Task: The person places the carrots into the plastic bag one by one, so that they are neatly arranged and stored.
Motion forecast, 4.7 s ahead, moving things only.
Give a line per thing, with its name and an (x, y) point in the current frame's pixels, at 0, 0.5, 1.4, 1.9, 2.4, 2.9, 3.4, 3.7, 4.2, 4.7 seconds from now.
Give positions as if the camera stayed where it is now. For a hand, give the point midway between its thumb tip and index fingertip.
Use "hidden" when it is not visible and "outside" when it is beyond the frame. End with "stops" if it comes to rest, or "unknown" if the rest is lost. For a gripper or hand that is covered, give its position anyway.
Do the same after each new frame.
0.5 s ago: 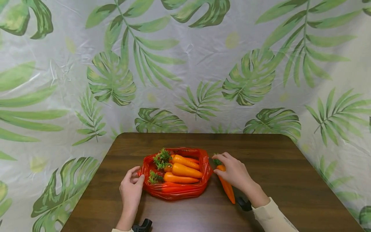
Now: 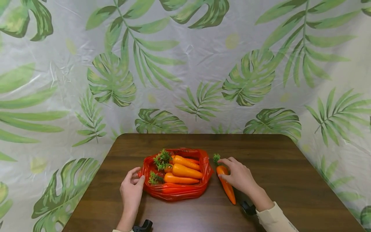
orange carrot with green top: (226, 183) (226, 183) (227, 184) (228, 183) (228, 180) (229, 175) (224, 168) (221, 164) (213, 162) (198, 159)
right hand: (220, 168) (220, 171) (221, 172) (223, 170) (223, 167) (225, 163) (220, 156) (217, 153) (210, 151) (195, 152)

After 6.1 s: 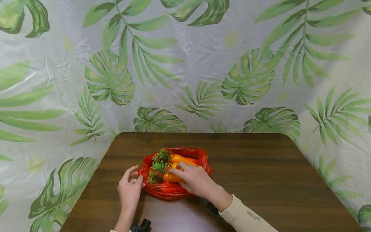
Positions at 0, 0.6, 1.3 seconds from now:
right hand: (177, 176) (178, 179) (183, 172)

